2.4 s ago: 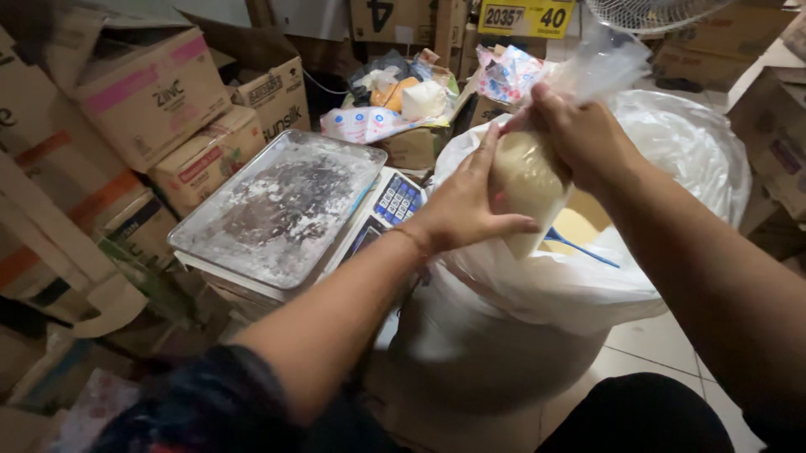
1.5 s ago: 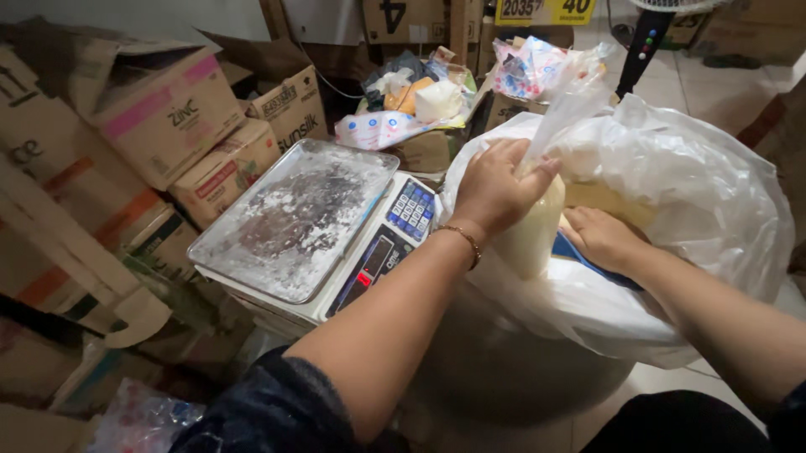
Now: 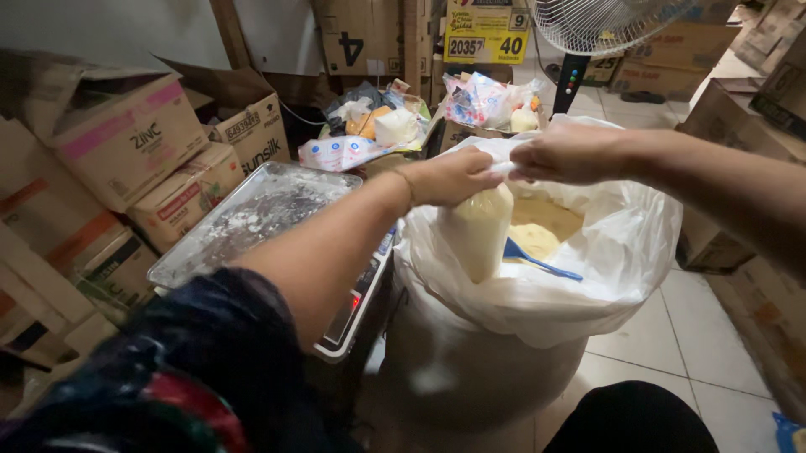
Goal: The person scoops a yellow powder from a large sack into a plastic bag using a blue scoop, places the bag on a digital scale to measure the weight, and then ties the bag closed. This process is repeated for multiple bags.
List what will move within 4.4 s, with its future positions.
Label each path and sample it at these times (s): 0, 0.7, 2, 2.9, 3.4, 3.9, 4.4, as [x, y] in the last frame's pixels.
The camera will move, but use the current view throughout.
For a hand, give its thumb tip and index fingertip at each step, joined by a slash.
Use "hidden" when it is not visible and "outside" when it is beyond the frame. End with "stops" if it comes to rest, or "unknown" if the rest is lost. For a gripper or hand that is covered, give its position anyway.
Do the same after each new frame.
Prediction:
tied plastic bag of yellow powder: [479, 229] hidden [500, 231] stops
left hand: [500, 179]/[487, 184] [522, 105]/[515, 108] [494, 162]/[492, 162] [497, 161]/[496, 163] [506, 166]/[498, 153] stops
right hand: [519, 178]/[525, 170] [538, 143]/[536, 155] [503, 161]/[513, 164] [497, 165]/[513, 159] [515, 168]/[517, 164] [515, 173]/[514, 176] [516, 171]/[517, 166]

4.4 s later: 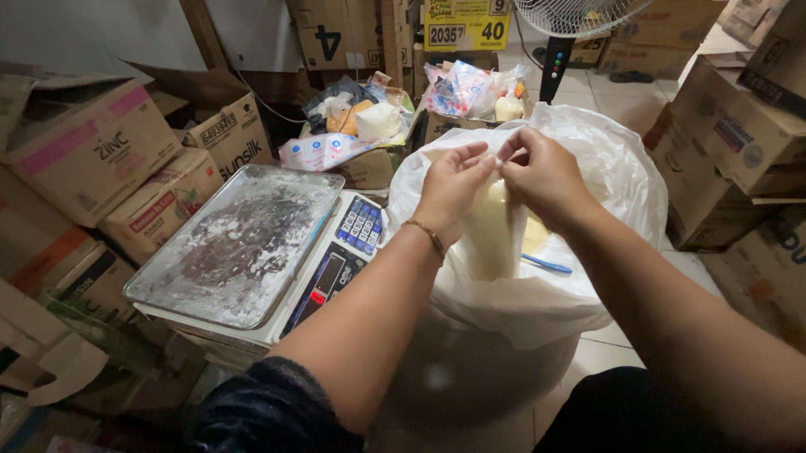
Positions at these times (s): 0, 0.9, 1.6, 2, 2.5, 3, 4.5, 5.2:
tied plastic bag of yellow powder: [491, 230] [498, 230] [497, 231] [500, 234] [500, 235] [498, 231] [494, 205] [537, 172]
left hand: [491, 159]/[487, 146] [499, 166]/[504, 173] [500, 180]/[493, 168] [512, 176]/[496, 164] [505, 176]/[493, 167] [499, 176]/[494, 168] [514, 259]/[461, 201] [476, 159]/[435, 164]
right hand: [502, 166]/[503, 160] [511, 156]/[514, 158] [504, 156]/[502, 172] [514, 154]/[512, 162] [510, 154]/[511, 163] [501, 151]/[507, 158] [484, 230]/[515, 179] [588, 138]/[556, 130]

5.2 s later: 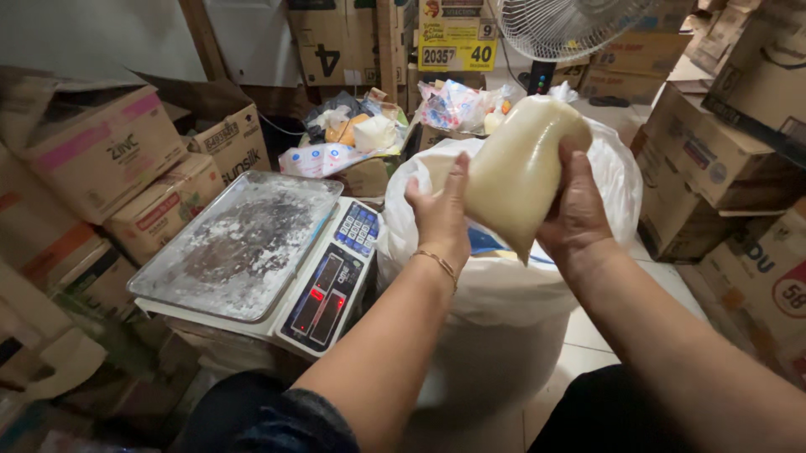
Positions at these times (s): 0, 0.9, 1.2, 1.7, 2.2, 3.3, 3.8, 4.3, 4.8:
tied plastic bag of yellow powder: [523, 170] [636, 126] [731, 165] [682, 290] [644, 321] [525, 365] [525, 365] hidden hidden
left hand: [468, 157]/[430, 164] [519, 172]/[521, 165] [619, 277]/[611, 222] [646, 277]/[641, 226] [650, 252]/[652, 213] [588, 289]/[588, 250] [459, 314]/[449, 273] [353, 292]/[354, 279] [298, 295]/[291, 278]
right hand: [566, 137]/[539, 131] [668, 151]/[634, 142] [760, 177]/[732, 181] [679, 284]/[668, 295] [643, 317]/[635, 324] [630, 184]/[632, 171] [488, 236]/[470, 221] [400, 209]/[395, 200] [316, 242]/[321, 240]

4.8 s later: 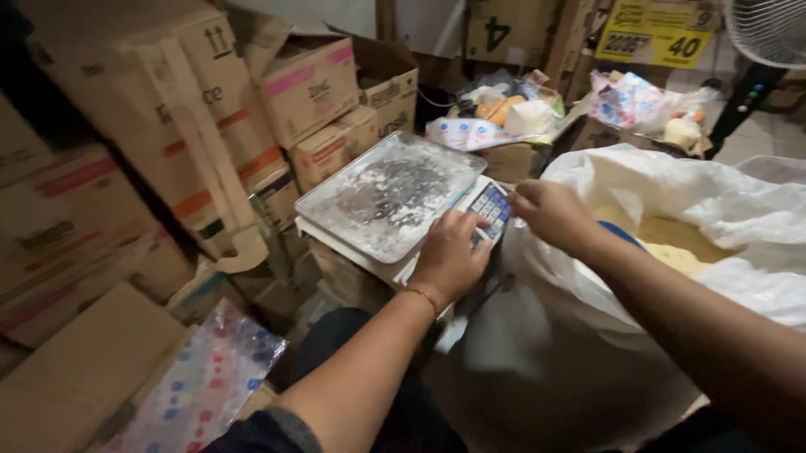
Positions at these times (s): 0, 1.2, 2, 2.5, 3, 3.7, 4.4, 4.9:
red and blue printed pack of plastic bags: [201, 384] [265, 373] [269, 367] [257, 375] [259, 388] [240, 430] [462, 365] [465, 367]
left hand: [488, 243]/[486, 226] [294, 315]/[296, 309] [277, 319]/[291, 311] [268, 324]/[276, 318] [270, 330]/[283, 323] [307, 330]/[305, 324] [493, 247]/[482, 254] [471, 281]/[470, 289]
right hand: [512, 202]/[515, 202] [486, 242]/[476, 233] [500, 246]/[490, 237] [497, 248]/[487, 240] [411, 274]/[404, 271] [314, 334]/[335, 348] [517, 328]/[509, 324] [509, 327]/[490, 320]

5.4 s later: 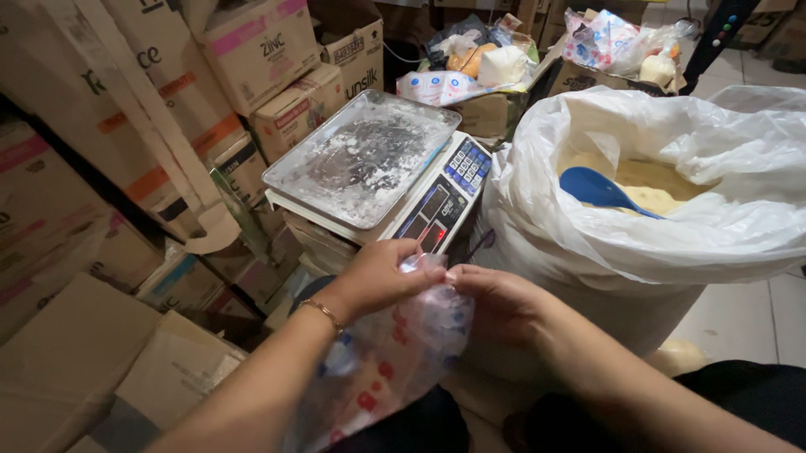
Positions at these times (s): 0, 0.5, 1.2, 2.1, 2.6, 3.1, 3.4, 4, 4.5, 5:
red and blue printed pack of plastic bags: [384, 359] [387, 362] [338, 373] [403, 346] stops
open clear plastic bag: hidden hidden [488, 225] [585, 152] [586, 182] [603, 75] [655, 26] [539, 76] [568, 120] [552, 139]
blue plastic scoop: [601, 190] [601, 190] [601, 190] [601, 190] [601, 190] [601, 190] [601, 190] [598, 184] [693, 129] [726, 158]
left hand: [442, 279]/[418, 279] [432, 286]/[415, 273] [380, 311]/[370, 316] [562, 164]/[534, 167] [573, 131]/[595, 119] [588, 23]/[602, 3] outside [511, 48]/[525, 40] [538, 67]/[557, 60] [523, 93]/[548, 96]
right hand: [450, 277]/[434, 278] [439, 276]/[440, 275] [568, 138]/[574, 141] [630, 103]/[623, 99] [643, 140]/[619, 137] [607, 194]/[596, 185] [577, 243]/[567, 243] [603, 197]/[612, 190] [687, 165]/[692, 164] [625, 153]/[626, 151]

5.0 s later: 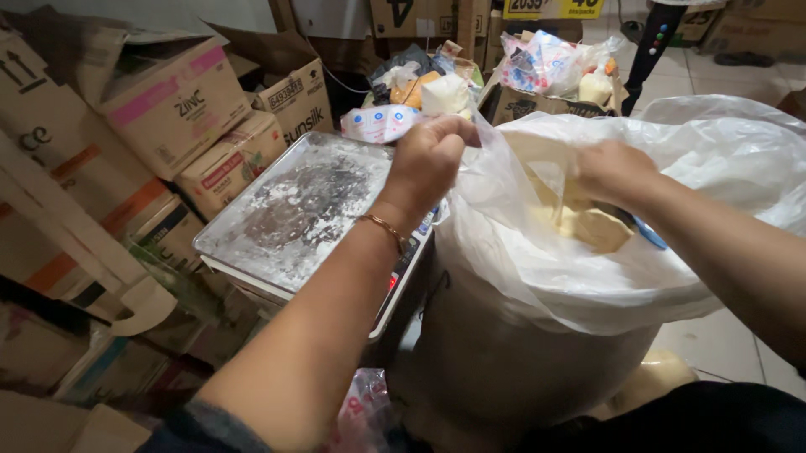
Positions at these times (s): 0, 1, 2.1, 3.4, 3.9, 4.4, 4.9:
open clear plastic bag: [494, 189] [509, 219] [519, 181] [585, 184] [588, 201] [578, 203] [568, 195]
clear plastic container: [544, 189] [563, 187] [585, 219] [729, 124] [766, 137] [708, 111] [733, 79]
left hand: [456, 145]/[483, 144] [458, 179]/[481, 174] [469, 127]/[496, 118] [587, 122]/[610, 121] [625, 127]/[621, 137] [629, 113]/[623, 119] [555, 133]/[574, 104]
right hand: [582, 180]/[584, 176] [551, 181]/[575, 156] [591, 236]/[605, 181] [752, 151]/[708, 142] [792, 148]/[760, 112] [705, 105]/[712, 51] [743, 89]/[773, 37]

